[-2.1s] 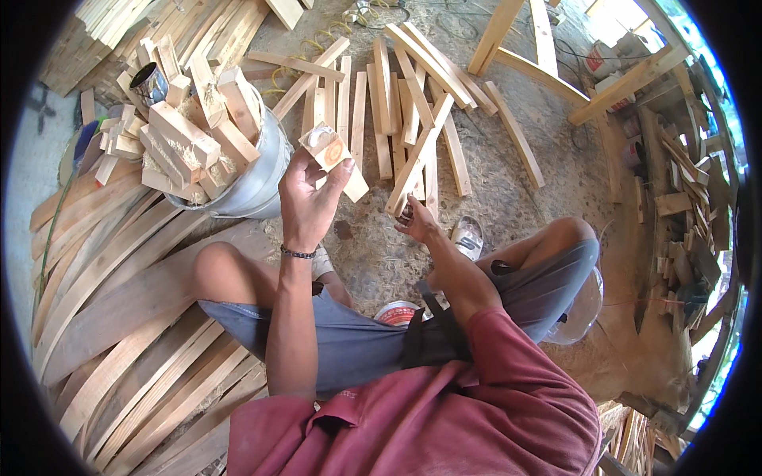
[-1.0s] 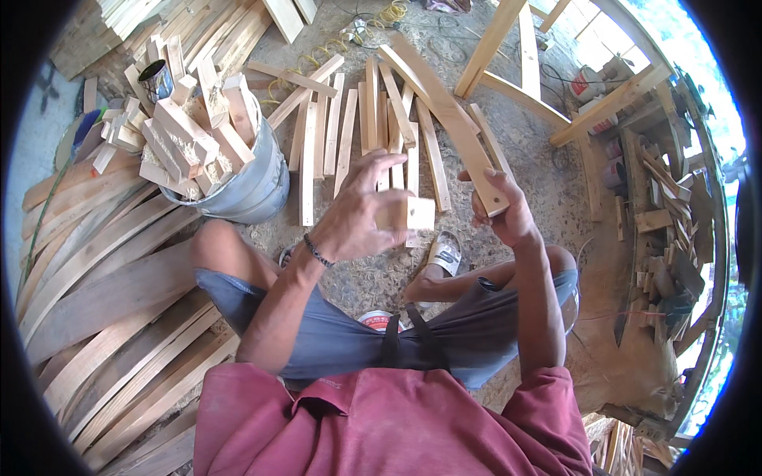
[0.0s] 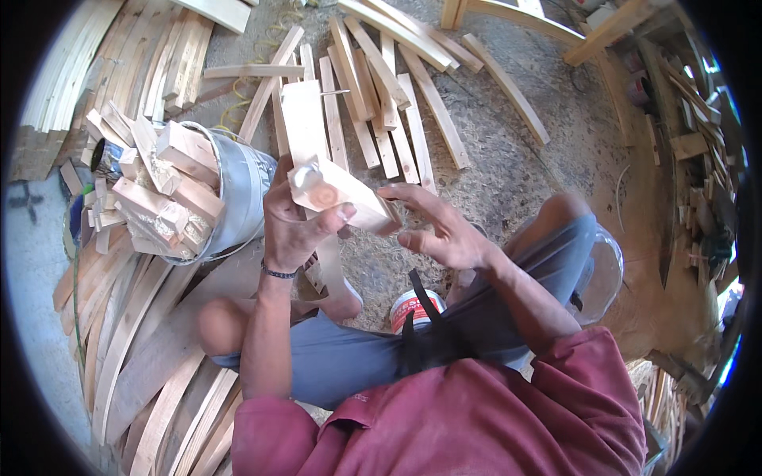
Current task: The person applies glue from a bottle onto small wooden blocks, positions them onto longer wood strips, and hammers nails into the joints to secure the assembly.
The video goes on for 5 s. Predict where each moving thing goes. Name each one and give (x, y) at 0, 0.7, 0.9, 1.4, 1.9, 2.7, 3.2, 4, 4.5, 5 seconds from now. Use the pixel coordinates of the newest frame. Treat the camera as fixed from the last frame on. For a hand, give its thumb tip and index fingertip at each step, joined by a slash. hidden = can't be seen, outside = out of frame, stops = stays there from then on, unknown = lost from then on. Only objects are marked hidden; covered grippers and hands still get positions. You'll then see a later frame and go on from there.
long curved wood strip with nail: (310, 145) (274, 173) (291, 173) (269, 230) (274, 294) (315, 341) (386, 203) (372, 212) (381, 218) (383, 225)
short wooden block with knot: (345, 198) (391, 279) (402, 292) (405, 283) (433, 142) (575, 290) (443, 230) (409, 222) (412, 229) (415, 233)
left hand: (352, 206)/(343, 186) (301, 191)/(301, 173) (312, 204)/(316, 191) (304, 248)/(244, 208) (274, 292)/(236, 235) (342, 337)/(338, 233) (409, 222)/(382, 192) (391, 221)/(366, 198) (400, 230)/(374, 199) (401, 241)/(375, 203)
right hand: (403, 236)/(390, 187) (400, 294)/(405, 278) (409, 305)/(414, 287) (403, 299)/(415, 287) (423, 152)/(443, 130) (588, 309)/(570, 218) (440, 240)/(439, 219) (411, 233)/(409, 211) (414, 237)/(409, 218) (419, 241)/(413, 224)

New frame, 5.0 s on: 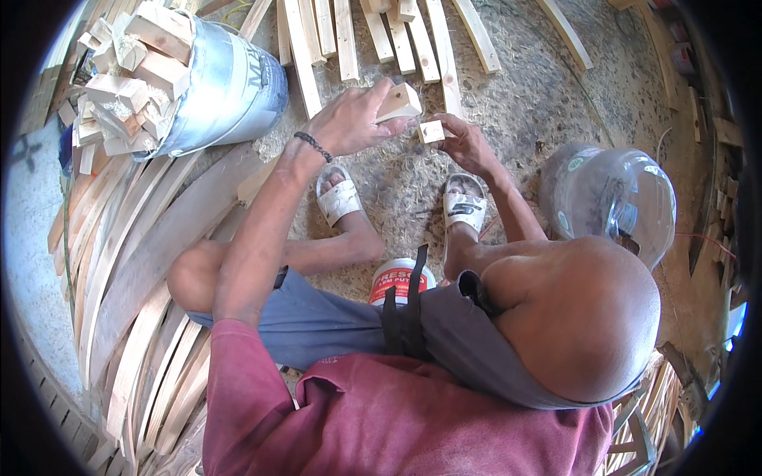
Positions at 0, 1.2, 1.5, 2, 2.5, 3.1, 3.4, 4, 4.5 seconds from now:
long curved wood strip with nail: (391, 107) (309, 154) (310, 157) (313, 158) (314, 154) (317, 151) stops
left hand: (412, 126)/(383, 83) (422, 138)/(415, 105) (424, 143)/(417, 111) (422, 141)/(414, 115) (420, 140)/(410, 115) (422, 141)/(411, 118) (421, 139)/(408, 115) (412, 142)/(407, 119) (414, 146)/(413, 122)
right hand: (436, 144)/(430, 121) (430, 141)/(427, 116) (429, 140)/(427, 115) (428, 139)/(426, 114) (428, 138)/(428, 113) (439, 138)/(435, 115) (438, 135)/(439, 108) (433, 141)/(436, 114) (436, 144)/(436, 118)

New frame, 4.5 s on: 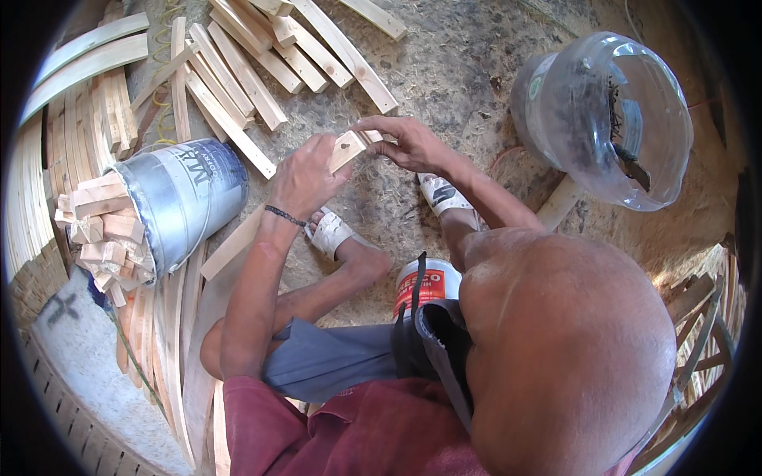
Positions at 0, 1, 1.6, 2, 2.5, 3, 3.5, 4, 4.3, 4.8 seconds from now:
claw hammer: (632, 168) (632, 168) (632, 168) (632, 168) (632, 168) (632, 168) (632, 168) (632, 168) (627, 160) (646, 179)
right hand: (369, 152)/(354, 127) (370, 153)/(355, 129) (368, 151)/(354, 129) (368, 151)/(356, 130) (370, 153)/(357, 130) (369, 149)/(358, 126) (394, 154)/(386, 132) (645, 107)/(643, 121) (608, 132)/(602, 139) (635, 160)/(626, 147)

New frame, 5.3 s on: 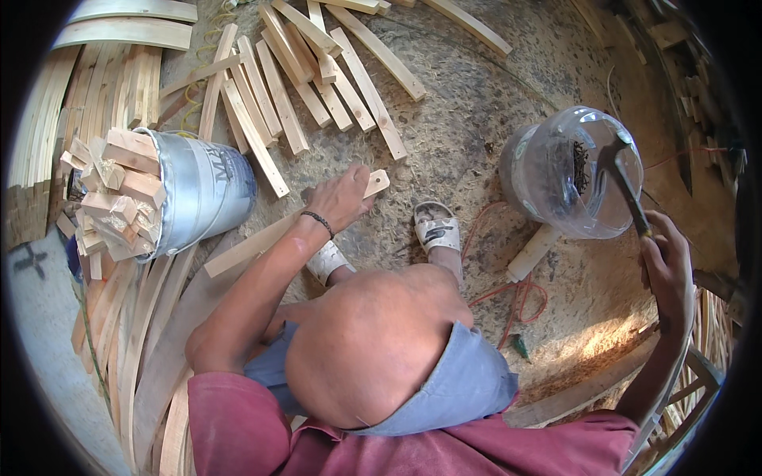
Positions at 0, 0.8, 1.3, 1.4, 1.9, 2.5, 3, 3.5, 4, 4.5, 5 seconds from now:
claw hammer: (631, 202) (465, 216) (417, 204) (418, 204) (513, 244) (425, 198) (421, 202) (426, 200) (418, 207) stops
left hand: (369, 201)/(360, 177) (368, 196)/(358, 174) (373, 196)/(361, 170) (373, 197)/(363, 170) (374, 192)/(363, 173) (373, 195)/(364, 176) (375, 195)/(365, 177) (378, 191)/(367, 169) (368, 195)/(356, 172) (368, 192)/(367, 165) (377, 190)/(371, 165)
right hand: (647, 241)/(644, 218) (467, 248)/(467, 225) (432, 226)/(437, 212) (431, 225)/(438, 212) (446, 246)/(448, 229) (438, 221)/(447, 220) (437, 227)/(446, 225) (440, 220)/(453, 222) (427, 228)/(438, 224) stops

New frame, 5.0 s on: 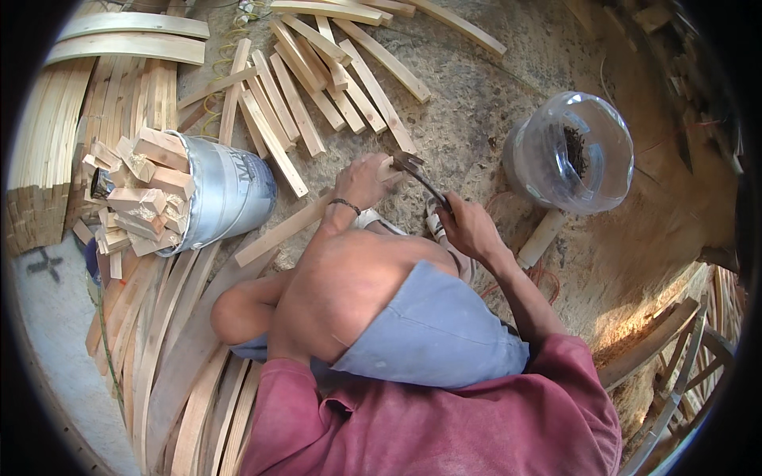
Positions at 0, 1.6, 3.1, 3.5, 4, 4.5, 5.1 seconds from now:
long curved wood strip with nail: (310, 214) (316, 216) (312, 217) (303, 231) (304, 224) (309, 217) (313, 217)
claw hammer: (433, 190) (447, 157) (431, 196) (451, 191) (442, 197) (434, 175) (470, 187)
left hand: (391, 181)/(384, 159) (389, 183)/(388, 162) (388, 181)/(374, 163) (381, 189)/(363, 173) (382, 182)/(367, 167) (386, 188)/(375, 168) (389, 187)/(378, 172)
right hand: (441, 211)/(449, 207) (448, 196)/(448, 181) (438, 213)/(444, 207) (447, 190)/(443, 200) (435, 194)/(434, 204) (438, 197)/(444, 189) (442, 211)/(442, 187)

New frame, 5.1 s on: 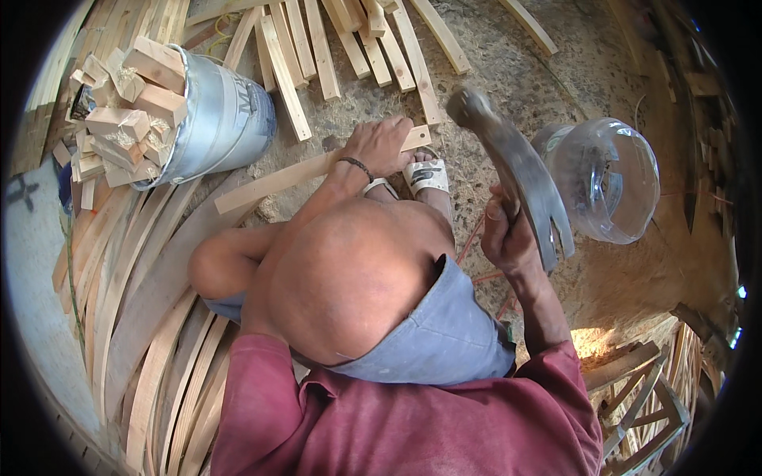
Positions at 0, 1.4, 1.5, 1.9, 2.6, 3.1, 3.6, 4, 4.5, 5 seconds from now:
long curved wood strip with nail: (316, 168) (319, 163) (317, 163) (317, 161) (284, 180) (337, 150) (337, 137) (346, 130) (309, 167) (307, 172)
short wooden block with knot: hidden hidden hidden hidden (426, 117) (463, 52) (447, 39) (483, 80) (502, 122) (487, 119)
claw hammer: (510, 184) (478, 168) (474, 162) (471, 159) (513, 185) (521, 192) (517, 194) (544, 201) (529, 202) (542, 211)
left hand: (408, 154)/(399, 134) (406, 152)/(399, 130) (408, 147)/(401, 128) (408, 153)/(399, 129) (402, 131)/(376, 101) (312, 106)/(339, 62) (283, 90)/(331, 50) (398, 138)/(360, 92) (440, 162)/(401, 119) (432, 158)/(390, 115)
right hand: (472, 200)/(480, 175) (469, 186)/(477, 183) (473, 178)/(481, 178) (469, 180)/(477, 176) (502, 195)/(501, 199) (512, 213)/(512, 208) (511, 219)/(512, 209) (532, 228)/(527, 219) (534, 240)/(535, 235) (533, 246)/(530, 235)

